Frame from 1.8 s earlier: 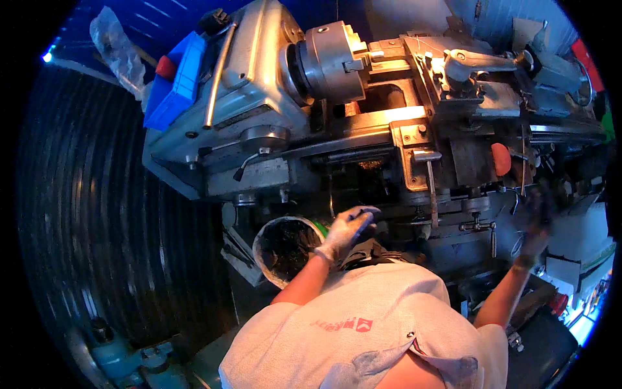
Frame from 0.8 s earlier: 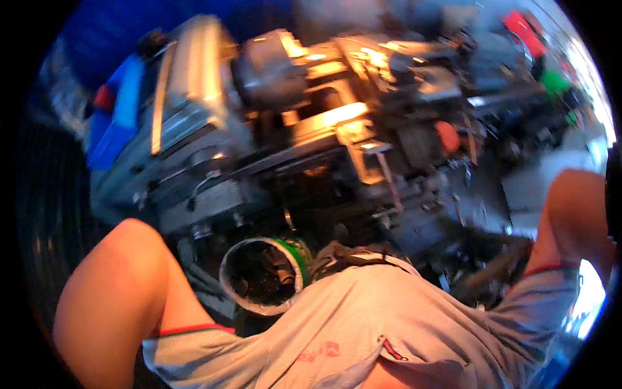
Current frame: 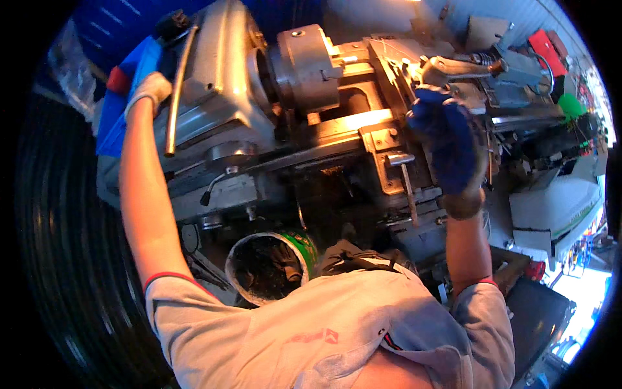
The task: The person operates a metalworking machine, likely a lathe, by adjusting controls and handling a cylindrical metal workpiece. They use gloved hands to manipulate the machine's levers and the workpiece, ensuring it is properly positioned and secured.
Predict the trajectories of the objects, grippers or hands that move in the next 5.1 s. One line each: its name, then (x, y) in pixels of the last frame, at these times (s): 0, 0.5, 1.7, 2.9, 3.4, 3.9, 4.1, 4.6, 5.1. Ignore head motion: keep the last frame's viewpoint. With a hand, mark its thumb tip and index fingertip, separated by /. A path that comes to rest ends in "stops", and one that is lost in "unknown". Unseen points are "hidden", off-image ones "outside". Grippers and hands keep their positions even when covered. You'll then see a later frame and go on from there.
small metal bearing ring: hidden (360, 91) (359, 59) (356, 60) (364, 59) (338, 99) (334, 99) (353, 70) (352, 72)
left hand: (178, 80)/(168, 82) (350, 107)/(350, 96) (333, 25)/(314, 23) (331, 33)/(314, 25) (331, 25)/(314, 23) (341, 122)/(347, 76) (342, 123)/(337, 81) (332, 42)/(318, 27) (334, 43)/(320, 28)
right hand: (457, 110)/(434, 91) (369, 102)/(356, 86) (358, 65)/(356, 54) (351, 65)/(349, 54) (360, 62)/(366, 52) (337, 102)/(332, 84) (340, 103)/(332, 92) (351, 70)/(350, 66) (351, 73)/(350, 69)

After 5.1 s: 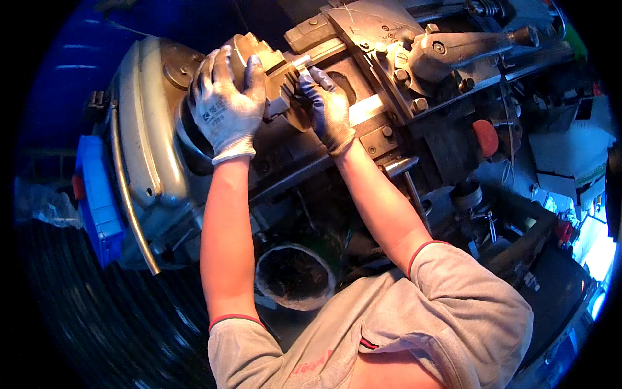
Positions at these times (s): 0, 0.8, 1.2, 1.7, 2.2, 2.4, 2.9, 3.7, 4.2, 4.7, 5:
small metal bearing ring: (304, 75) (109, 167) (111, 182) (115, 200) (115, 200) hidden hidden hidden hidden hidden hidden
steel T-handle socket wrench: (508, 124) (508, 124) (508, 124) (508, 124) (508, 124) (508, 124) (508, 124) (505, 124) (512, 119) (532, 194) (533, 193)
round orange pad: (485, 138) (485, 138) (485, 138) (485, 138) (485, 138) (485, 138) (485, 138) (485, 138) (485, 138) (464, 141) (492, 123)
left hand: (257, 61)/(229, 49) (117, 170)/(108, 164) (114, 171)/(108, 163) (73, 192)/(73, 193) (89, 202)/(86, 193) (103, 185)/(98, 183) (82, 224)/(76, 215) (190, 276)/(175, 250) (481, 168)/(485, 140) (455, 160)/(465, 149) (489, 140)/(492, 129)
right hand: (303, 77)/(301, 70) (276, 256)/(257, 227) (434, 245)/(423, 231) (460, 233)/(454, 225) (476, 211)/(480, 205) (475, 228)/(478, 219) (460, 231)/(467, 221) (498, 121)/(500, 109) (504, 119)/(504, 115) (524, 194)/(525, 183) (523, 196)/(525, 183)

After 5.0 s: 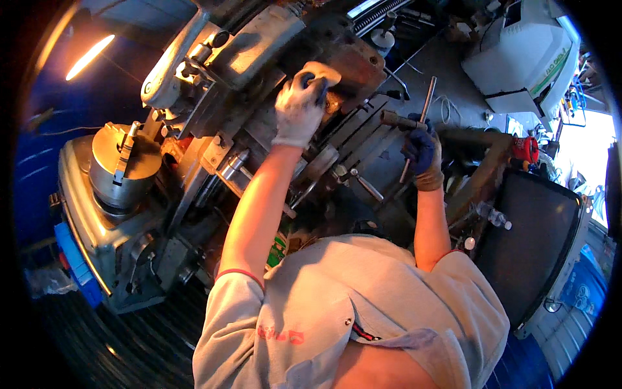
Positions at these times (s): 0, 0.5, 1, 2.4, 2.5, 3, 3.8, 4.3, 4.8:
steel T-handle socket wrench: (416, 124) (388, 103) (122, 93) (143, 92) (139, 90) (140, 95) (142, 88) (107, 127) (130, 110)
round orange pad: (322, 74) (335, 67) stops
flat metal shim bar: hidden (280, 90) (100, 131) hidden hidden hidden (146, 92) (146, 98) (146, 105)
left hand: (326, 93)/(324, 80) (312, 117)/(297, 86) (95, 122)/(79, 113) (126, 87)/(119, 95) (124, 92)/(115, 101) (127, 88)/(122, 81) (155, 89)/(153, 82) (96, 154)/(87, 146) (126, 117)/(128, 115)
right hand: (414, 132)/(412, 117) (398, 105)/(395, 88) (110, 99)/(116, 92) (145, 77)/(154, 67) (141, 84)/(150, 73) (138, 90)/(152, 69) (134, 93)/(141, 80) (132, 117)/(132, 114) (130, 111)/(138, 90)

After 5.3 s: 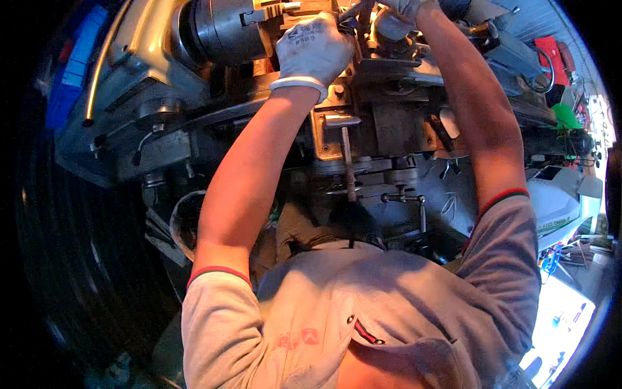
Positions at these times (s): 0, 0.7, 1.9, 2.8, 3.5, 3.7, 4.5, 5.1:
steel T-handle socket wrench: (363, 12) (362, 19) (458, 126) stops
flat metal shim bar: (347, 15) hidden hidden (285, 91) (296, 42) (290, 44) (415, 132) hidden
left hand: (339, 34)/(319, 30) (331, 49)/(334, 54) (323, 15)/(336, 13) (265, 71)/(292, 72) (300, 52)/(289, 42) (296, 49)/(286, 35) (419, 140)/(414, 131) (392, 130)/(394, 118)
right hand: outside (350, 5)/outside (456, 134)/(460, 125) (421, 143)/(424, 129) (368, 157)/(364, 147) (372, 165)/(369, 155) (418, 168)/(419, 160) (435, 144)/(443, 144)

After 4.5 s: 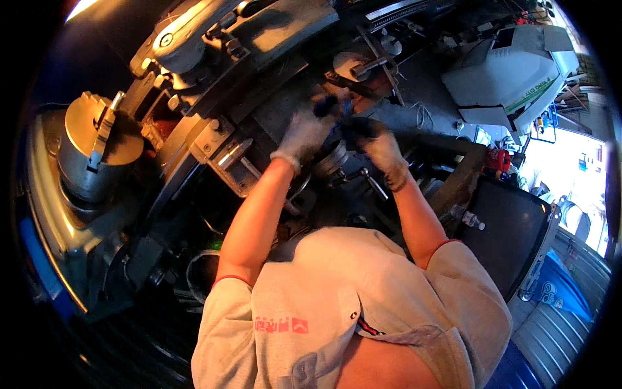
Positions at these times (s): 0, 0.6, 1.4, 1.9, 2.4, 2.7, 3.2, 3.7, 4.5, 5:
dark lathe cutting tool: (352, 87) (352, 85) (179, 81) hidden hidden hidden hidden (178, 69) stops
left hand: (331, 111)/(322, 101) (291, 123)/(288, 107) (152, 94)/(151, 81) (163, 75)/(165, 66) (202, 91)/(180, 81) (201, 90)/(181, 81) (212, 81)/(189, 74) (205, 81)/(182, 77) stops
right hand: (349, 137)/(348, 125) (356, 98)/(368, 89) (142, 51)/(134, 49) (143, 82)/(152, 74) (168, 62)/(169, 61) (173, 62)/(172, 61) (179, 55)/(178, 54) (170, 39)/(170, 34) (180, 59)/(171, 51) (182, 64)/(172, 58)

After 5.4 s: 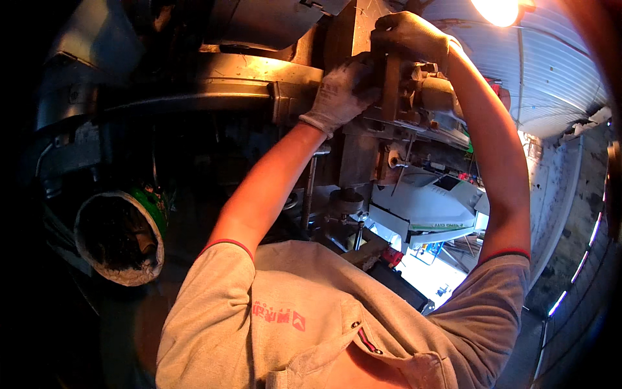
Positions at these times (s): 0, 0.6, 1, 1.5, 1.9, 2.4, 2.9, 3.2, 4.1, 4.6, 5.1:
dark lathe cutting tool: (379, 58) (383, 64) (382, 62) (380, 57) (380, 57) (381, 58) (379, 61) (378, 63) (382, 64) (380, 46) (386, 46)
right hand: (394, 46)/(380, 38) (398, 50)/(385, 46) (388, 38)/(384, 31) (421, 64)/(413, 53) (428, 74)/(419, 59) (423, 91)/(423, 74) (386, 49)/(378, 41) (395, 47)/(382, 42) (402, 53)/(389, 41) (405, 43)/(393, 35) (408, 45)/(397, 37)

